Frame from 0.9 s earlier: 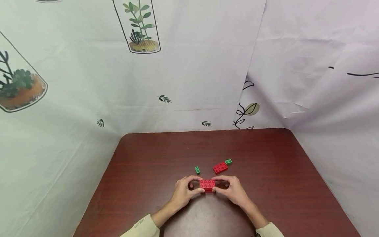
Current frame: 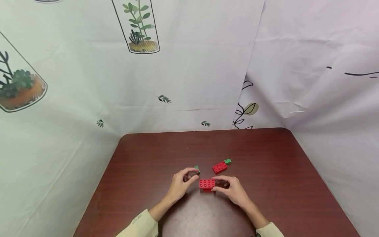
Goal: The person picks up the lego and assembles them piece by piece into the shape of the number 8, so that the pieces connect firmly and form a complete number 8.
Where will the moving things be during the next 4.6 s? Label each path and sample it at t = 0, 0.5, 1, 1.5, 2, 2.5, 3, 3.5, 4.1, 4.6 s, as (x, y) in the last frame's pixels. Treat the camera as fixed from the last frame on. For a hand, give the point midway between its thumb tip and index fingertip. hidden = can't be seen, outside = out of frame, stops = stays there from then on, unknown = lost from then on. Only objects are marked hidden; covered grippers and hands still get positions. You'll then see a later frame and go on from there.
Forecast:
small green lego brick: (198, 169) (198, 169) (198, 169) (197, 169) (197, 169) (196, 170) (196, 171) (198, 174) (200, 179) (200, 181)
left hand: (196, 176) (191, 168) (194, 170) (195, 171) (195, 172) (195, 172) (195, 173) (195, 177) (198, 182) (198, 184)

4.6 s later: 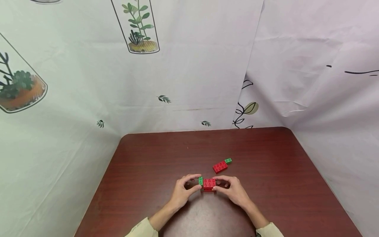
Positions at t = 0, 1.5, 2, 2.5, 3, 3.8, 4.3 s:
right hand: (211, 186) (210, 187) (210, 187) (211, 186) (211, 187) (218, 177) (231, 167)

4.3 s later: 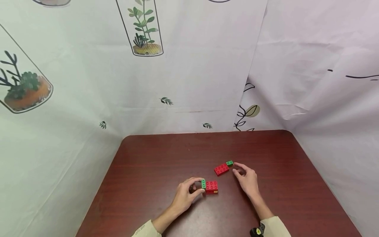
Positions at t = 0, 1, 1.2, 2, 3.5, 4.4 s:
right hand: (233, 169) (229, 166) (229, 166) (226, 166) stops

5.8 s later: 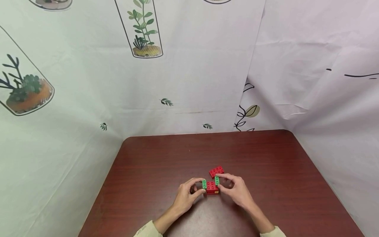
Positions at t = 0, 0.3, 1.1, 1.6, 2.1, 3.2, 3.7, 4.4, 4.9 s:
left hand: (203, 188) (203, 188) (203, 188) (203, 188) (203, 188) (199, 175) (204, 171) (211, 175) (212, 176)

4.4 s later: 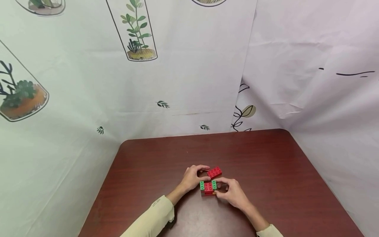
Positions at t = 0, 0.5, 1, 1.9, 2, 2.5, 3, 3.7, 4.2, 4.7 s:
red 2x4 lego brick: (214, 173) (215, 173) (214, 173) (211, 173) (211, 173) (207, 169) (206, 171) (209, 180) (208, 182) (208, 183)
left hand: (208, 176) (209, 177) (209, 177) (205, 174) (205, 174) (202, 171) (199, 174) (200, 183) (199, 185) (199, 186)

